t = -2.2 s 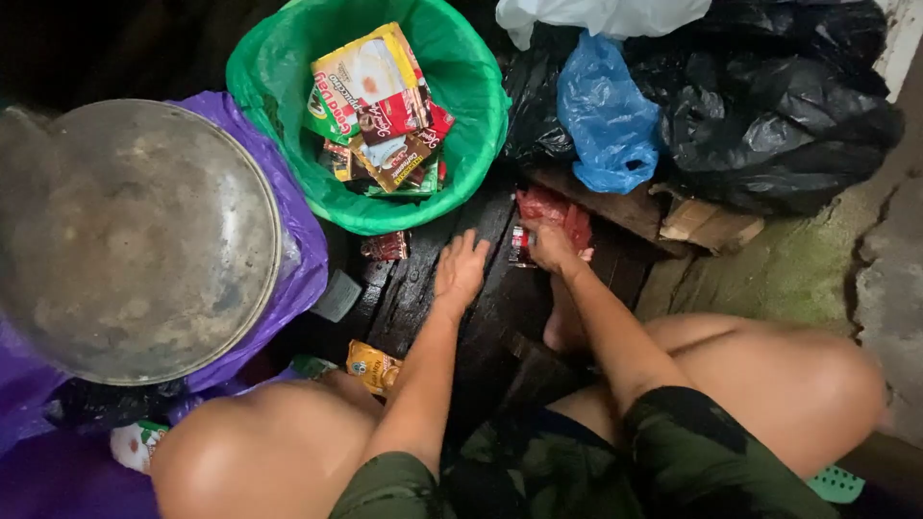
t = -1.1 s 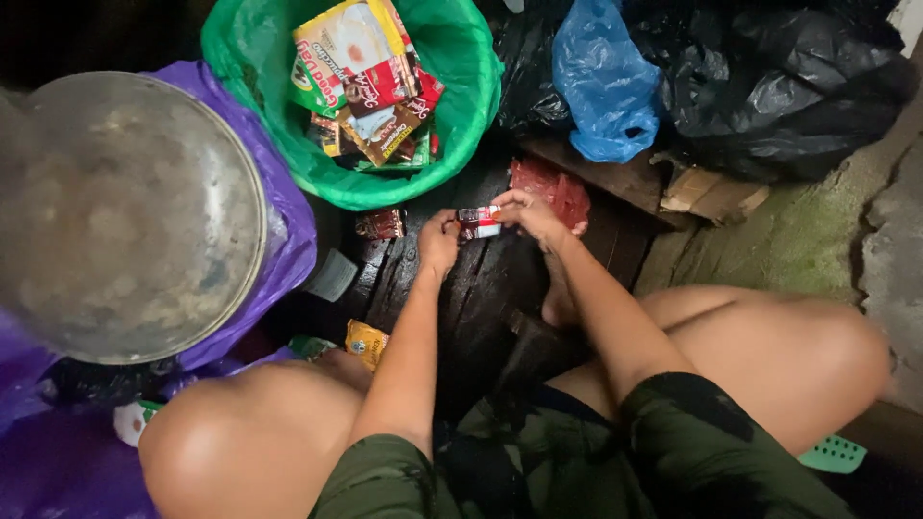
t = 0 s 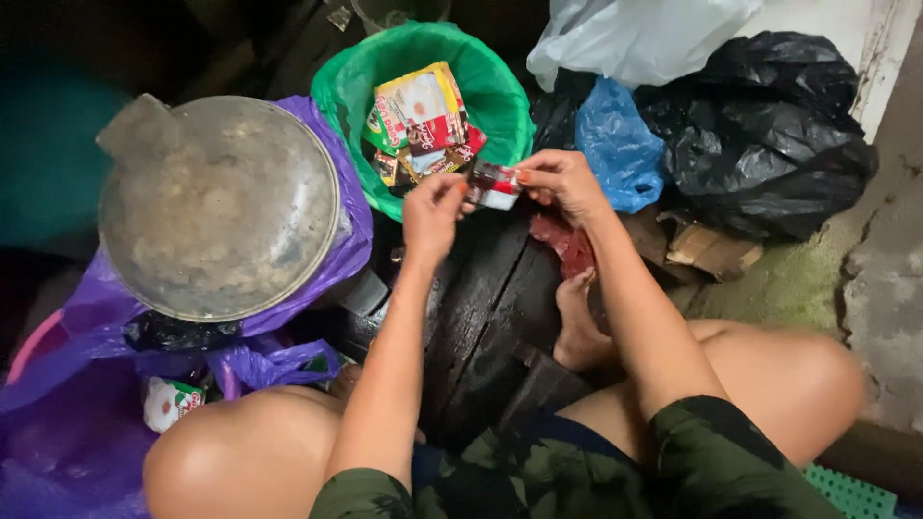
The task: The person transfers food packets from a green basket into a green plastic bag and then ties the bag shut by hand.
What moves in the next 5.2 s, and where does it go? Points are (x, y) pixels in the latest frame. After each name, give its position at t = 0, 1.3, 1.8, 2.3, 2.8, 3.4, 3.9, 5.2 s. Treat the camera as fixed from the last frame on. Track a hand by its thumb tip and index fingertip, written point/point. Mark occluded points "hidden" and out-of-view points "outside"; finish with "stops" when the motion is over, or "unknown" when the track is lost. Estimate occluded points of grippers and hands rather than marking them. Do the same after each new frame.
small black, red and white sachet: (493, 186) (415, 149) (416, 157) hidden hidden hidden hidden (403, 165)
left hand: (460, 188)/(464, 179) (377, 157)/(380, 136) (387, 168)/(386, 146) (430, 168)/(410, 125) (429, 164)/(388, 132) (417, 155)/(400, 134) (414, 164)/(418, 147) (419, 247)/(415, 227)
right hand: (517, 178)/(517, 168) (441, 139)/(438, 135) (459, 139)/(459, 101) (477, 108)/(455, 72) (450, 116)/(427, 99) (444, 130)/(439, 108) (472, 133)/(459, 109) (451, 189)/(442, 176)

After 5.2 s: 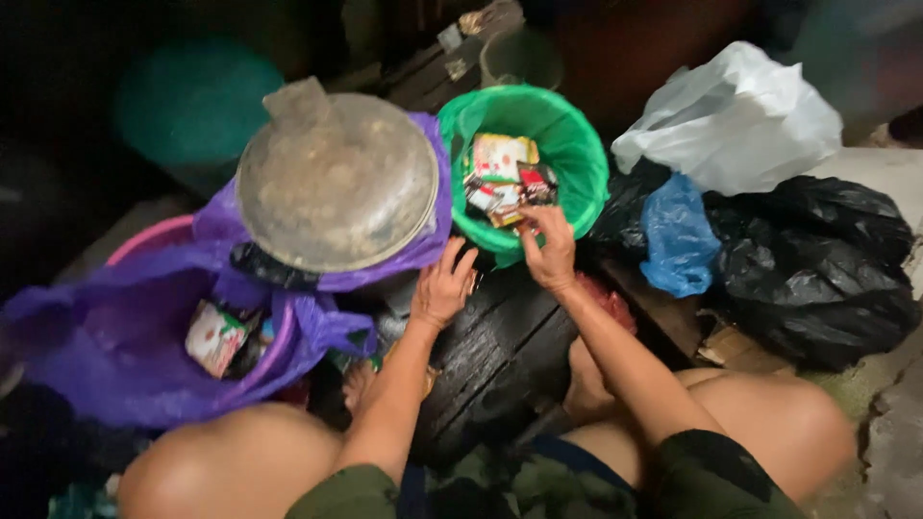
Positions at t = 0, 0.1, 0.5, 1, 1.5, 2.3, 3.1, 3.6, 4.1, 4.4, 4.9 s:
red and brown coffee sachet: (473, 280) (473, 280) (473, 280) (473, 280) (463, 284) (468, 291) (461, 290) (466, 300) (463, 288) (471, 285) (493, 277)
left hand: (473, 269)/(476, 249) (465, 274)/(472, 252) (451, 289)/(457, 268) (447, 301)/(449, 284) (457, 295)/(452, 285) (462, 300)/(457, 295) (453, 308)/(444, 308) (447, 308)/(446, 297) (445, 285)/(441, 277) (452, 283)/(449, 276) (467, 284)/(466, 273)
right hand: (520, 225)/(518, 211) (521, 231)/(517, 218) (499, 265)/(489, 258) (491, 307)/(473, 287) (483, 306)/(473, 288) (478, 300)/(468, 285) (479, 299)/(476, 281) (485, 296)/(495, 286) (485, 285)/(488, 271) (494, 278)/(498, 265) (515, 263)/(518, 249)

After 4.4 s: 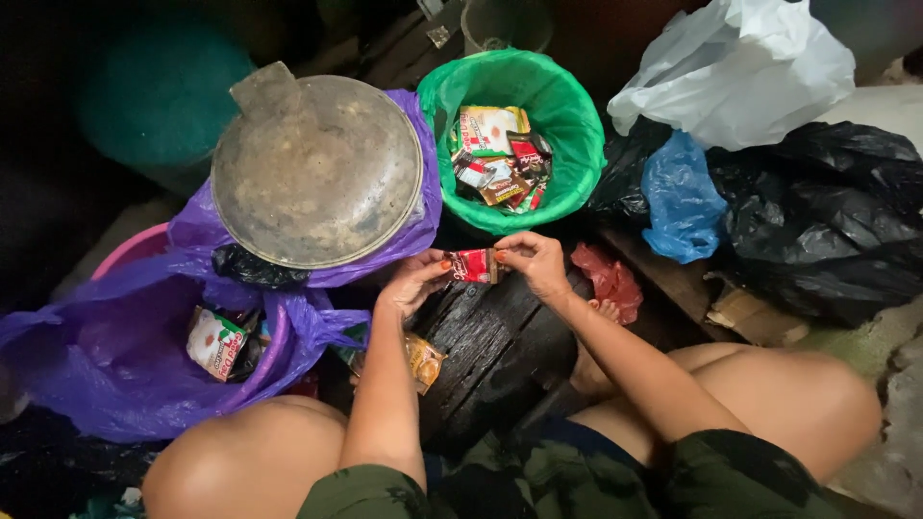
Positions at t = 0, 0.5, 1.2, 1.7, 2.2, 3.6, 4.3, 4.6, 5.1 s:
red and brown coffee sachet: (472, 265) (494, 256) (521, 202) (516, 135) (516, 98) (525, 98) stops
green plastic bag: (512, 140) (512, 140) (512, 140) (512, 140) (512, 140) (521, 131) (519, 126) (528, 123) (532, 135)
left hand: (452, 264)/(450, 257) (468, 264)/(466, 252) (486, 198)/(488, 197) (478, 136)/(489, 119) (479, 101)/(486, 83) (456, 83)/(457, 77) (452, 65)/(463, 58) (466, 58)/(479, 66) (481, 84)/(480, 83)
right hand: (495, 256)/(498, 242) (515, 238)/(518, 224) (553, 193)/(559, 174) (550, 141)/(553, 127) (538, 106)/(534, 94) (575, 98)/(580, 95) (574, 81)/(573, 80) (578, 72)/(577, 66) (585, 101)/(586, 93)

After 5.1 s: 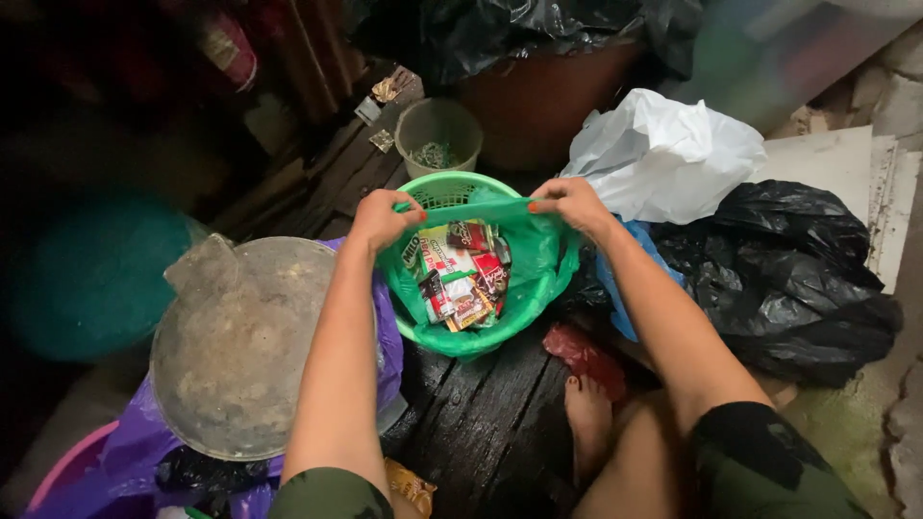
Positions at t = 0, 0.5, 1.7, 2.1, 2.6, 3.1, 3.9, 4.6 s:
left hand: (423, 213)/(422, 210) (455, 209)/(457, 180) (472, 194)/(477, 196) (501, 214)/(501, 205) (493, 205)/(491, 205) (489, 208)/(485, 205) (477, 200)/(471, 207) (397, 191)/(403, 191)
right hand: (528, 208)/(527, 200) (518, 199)/(519, 186) (558, 229)/(560, 223) (567, 225)/(572, 209) (566, 215)/(573, 210) (580, 230)/(584, 221) (576, 224)/(591, 227) (575, 241)/(583, 225)

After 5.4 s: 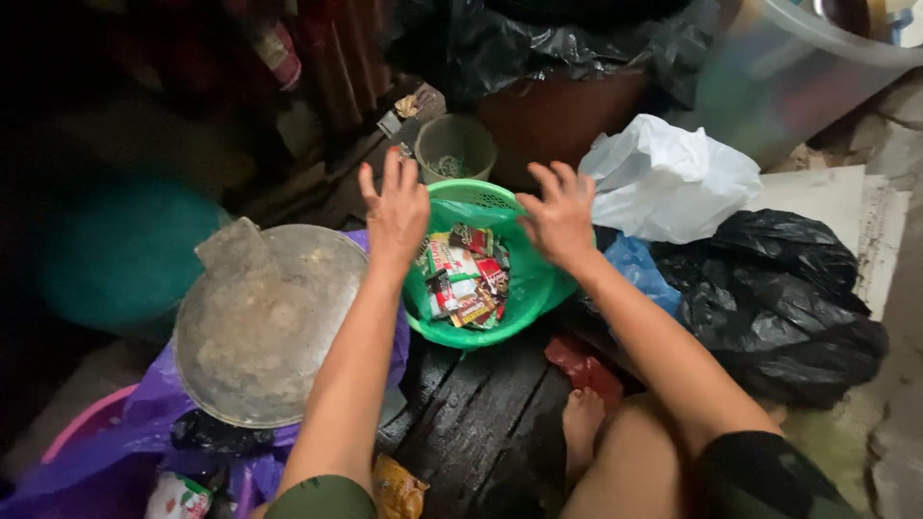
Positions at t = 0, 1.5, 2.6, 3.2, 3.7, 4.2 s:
left hand: (418, 186)/(417, 196) (392, 230)/(385, 229) (393, 227)/(384, 229) (389, 225)/(380, 234) (385, 218)/(378, 223) (382, 218)/(374, 224)
right hand: (525, 220)/(522, 202) (461, 200)/(467, 200) (420, 251)/(425, 249) (423, 290)/(426, 288) (441, 306)/(440, 296) (465, 319)/(468, 318)

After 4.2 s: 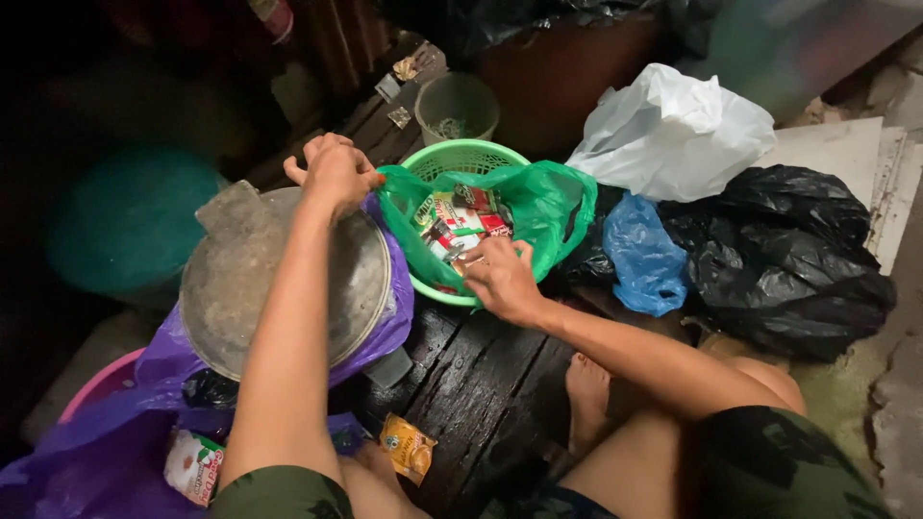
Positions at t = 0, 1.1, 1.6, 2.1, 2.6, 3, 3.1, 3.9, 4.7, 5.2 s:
right hand: (468, 282)/(471, 281) (530, 289)/(542, 284) (532, 276)/(542, 280) (541, 250)/(552, 227) (557, 218)/(562, 216) (582, 197)/(590, 186) (587, 193)/(592, 184) (578, 176)/(577, 173) (476, 217)/(471, 204) (449, 265)/(440, 212)

